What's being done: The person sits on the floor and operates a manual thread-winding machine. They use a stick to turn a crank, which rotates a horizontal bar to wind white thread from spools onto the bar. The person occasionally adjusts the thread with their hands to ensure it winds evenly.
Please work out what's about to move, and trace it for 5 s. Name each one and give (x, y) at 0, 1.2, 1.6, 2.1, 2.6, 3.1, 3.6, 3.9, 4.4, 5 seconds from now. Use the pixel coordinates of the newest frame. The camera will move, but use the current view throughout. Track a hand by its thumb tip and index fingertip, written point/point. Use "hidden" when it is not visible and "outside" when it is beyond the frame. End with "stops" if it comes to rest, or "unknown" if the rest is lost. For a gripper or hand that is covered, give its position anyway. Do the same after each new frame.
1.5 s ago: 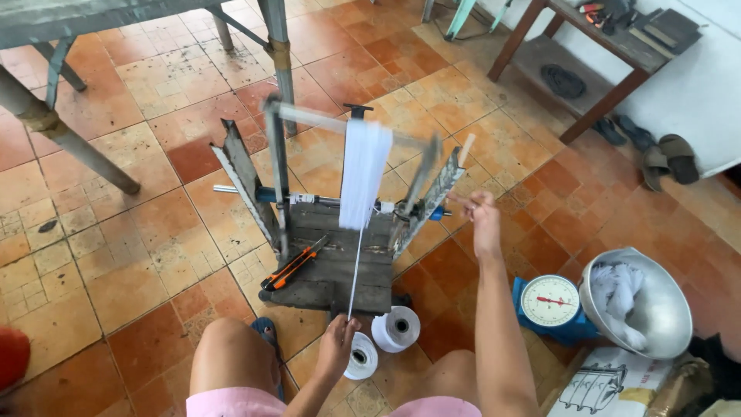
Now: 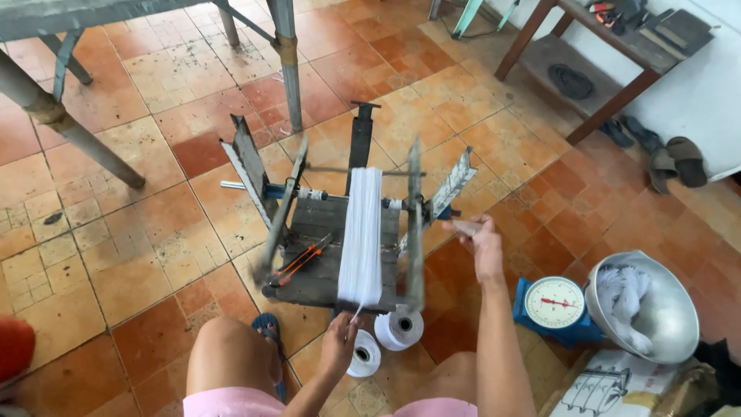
metal winding reel frame: (345, 226) (345, 229) (356, 186) (345, 209) (353, 202) (356, 181) (350, 217) (347, 226) (360, 196) (358, 200)
white thread skein: (362, 237) (366, 231) (363, 211) (365, 196) (370, 176) (375, 177) (359, 232) (361, 235) (366, 209) (363, 216)
thin white crank stick: (465, 228) (473, 219) (430, 247) (448, 225) (467, 175) (491, 179) (446, 257) (456, 256) (444, 258) (445, 250)
left hand: (356, 319)/(356, 324) (345, 320)/(349, 326) (342, 317)/(347, 322) (343, 316)/(345, 321) (342, 315)/(344, 323) (343, 318)/(346, 325) (345, 317)/(348, 324) (349, 324)/(352, 332) (344, 342)/(345, 350) (355, 337)/(348, 314)
right hand: (482, 226)/(473, 221) (476, 226)/(475, 214) (471, 211)/(459, 213) (470, 208)/(462, 204) (483, 197)/(477, 195) (486, 208)/(479, 203) (475, 228)/(470, 224) (453, 220)/(441, 220) (446, 235)/(438, 238) (447, 258)/(437, 261)

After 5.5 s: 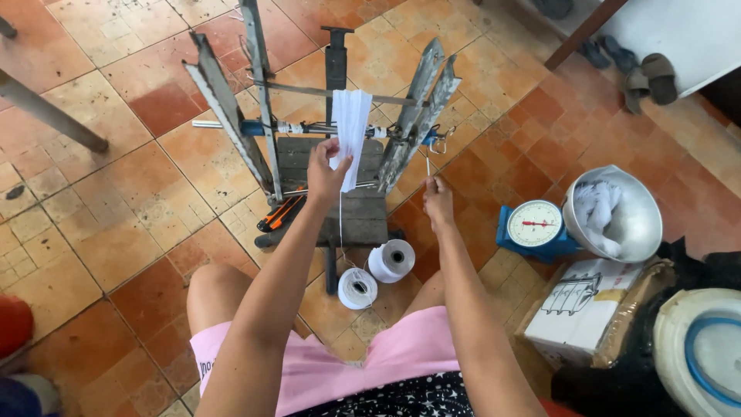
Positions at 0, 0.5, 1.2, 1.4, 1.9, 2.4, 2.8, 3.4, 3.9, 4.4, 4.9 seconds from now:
metal winding reel frame: (339, 130) (339, 131) (339, 133) (338, 133) (337, 137) (335, 136) (333, 148) (334, 147) (333, 160) stops
white thread skein: (350, 134) (350, 133) (352, 141) (353, 142) (351, 149) (352, 150) (360, 155) (346, 154) (352, 161) stops
thin white crank stick: (428, 174) (428, 175) (429, 173) (428, 172) (428, 181) (441, 186) (466, 72) (432, 186) (452, 113) (424, 135) (427, 136)
left hand: (350, 159)/(337, 146) (367, 149)/(349, 150) (368, 156)/(365, 158) (365, 154)/(362, 156) (330, 183)/(324, 179) (358, 221)/(341, 218) (357, 247)/(365, 251) (345, 253)/(351, 259) (337, 254)/(344, 257) (339, 251)/(345, 255) (336, 256)/(347, 262)
right hand: (431, 182)/(421, 187) (429, 181)/(419, 187) (429, 181)/(419, 186) (428, 180)/(418, 187) (429, 179)/(418, 186) (457, 179)/(455, 174) (479, 96)/(474, 92) (461, 120)/(452, 127) (474, 120)/(468, 115) (442, 148)/(431, 151) (423, 139)/(430, 134)

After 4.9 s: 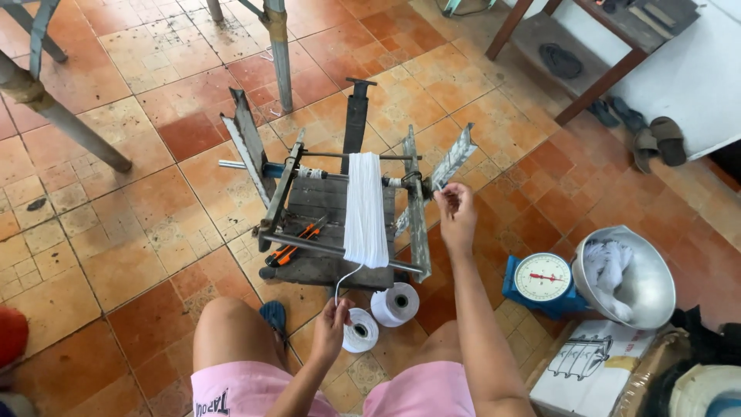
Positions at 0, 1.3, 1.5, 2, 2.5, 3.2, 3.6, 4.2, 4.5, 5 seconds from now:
metal winding reel frame: (347, 208) (347, 209) (357, 165) (352, 187) (348, 198) (353, 192) (351, 172) (348, 205) (350, 187) (348, 201)
white thread skein: (366, 210) (368, 213) (375, 156) (362, 197) (362, 206) (375, 195) (368, 150) (362, 212) (362, 197) (363, 211)
thin white crank stick: (442, 191) (482, 172) (482, 146) (430, 238) (431, 224) (469, 185) (469, 136) (451, 232) (448, 226) (470, 200)
right hand: (438, 194)/(446, 189) (484, 158)/(492, 160) (475, 152)/(473, 157) (456, 201)/(453, 202) (433, 210)/(447, 205) (462, 179)/(469, 179) (448, 183)/(468, 163) (458, 198)/(438, 214) (454, 236)/(445, 247) (481, 203)/(482, 202)

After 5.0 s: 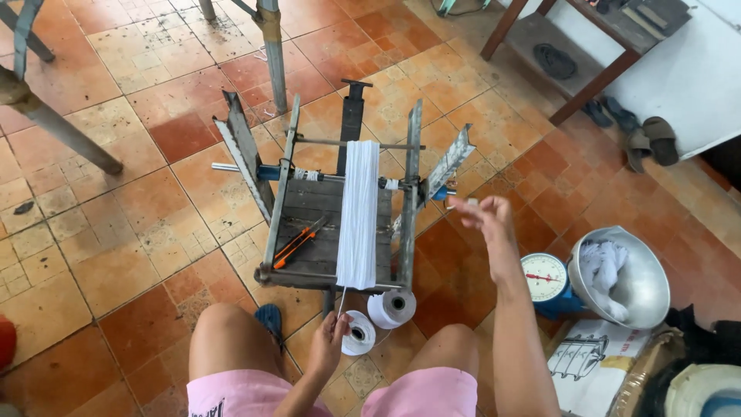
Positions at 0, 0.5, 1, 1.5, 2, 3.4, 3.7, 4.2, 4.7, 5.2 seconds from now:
metal winding reel frame: (344, 206) (351, 163) (345, 192) (347, 204) (346, 184) (348, 192) (349, 193) (347, 200) (346, 203) (349, 162)
white thread skein: (359, 214) (363, 152) (354, 201) (354, 214) (356, 193) (358, 201) (357, 200) (357, 207) (358, 213) (366, 147)
thin white crank stick: (469, 205) (437, 148) (453, 233) (402, 223) (401, 218) (428, 237) (429, 229) (440, 234) (470, 207) (466, 153)
right hand: (480, 208)/(481, 207) (460, 181)/(454, 173) (460, 177)/(446, 175) (457, 211)/(432, 198) (428, 210)/(438, 205) (430, 220)/(423, 221) (425, 234)/(419, 239) (440, 243)/(429, 245) (480, 213)/(455, 212) (472, 169)/(459, 162)

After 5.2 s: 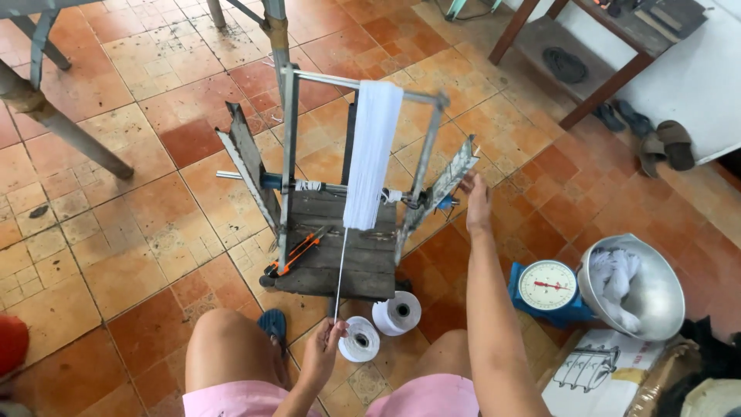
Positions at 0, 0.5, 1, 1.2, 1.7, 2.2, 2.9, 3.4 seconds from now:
metal winding reel frame: (354, 168) (354, 198) (348, 218) (351, 207) (350, 188) (355, 165) (348, 187) (349, 171)
white thread skein: (372, 154) (372, 201) (364, 225) (362, 216) (364, 168) (372, 155) (364, 165) (369, 174)
thin white crank stick: (472, 160) (429, 195) (460, 212) (471, 233) (455, 195) (481, 160) (456, 185) (447, 194)
right hand: (479, 176)/(465, 168) (474, 209)/(456, 202) (449, 211)/(448, 209) (452, 223)/(450, 216) (463, 185)/(457, 194) (468, 192)/(456, 188) (469, 196)/(452, 193) (470, 200)/(452, 189)

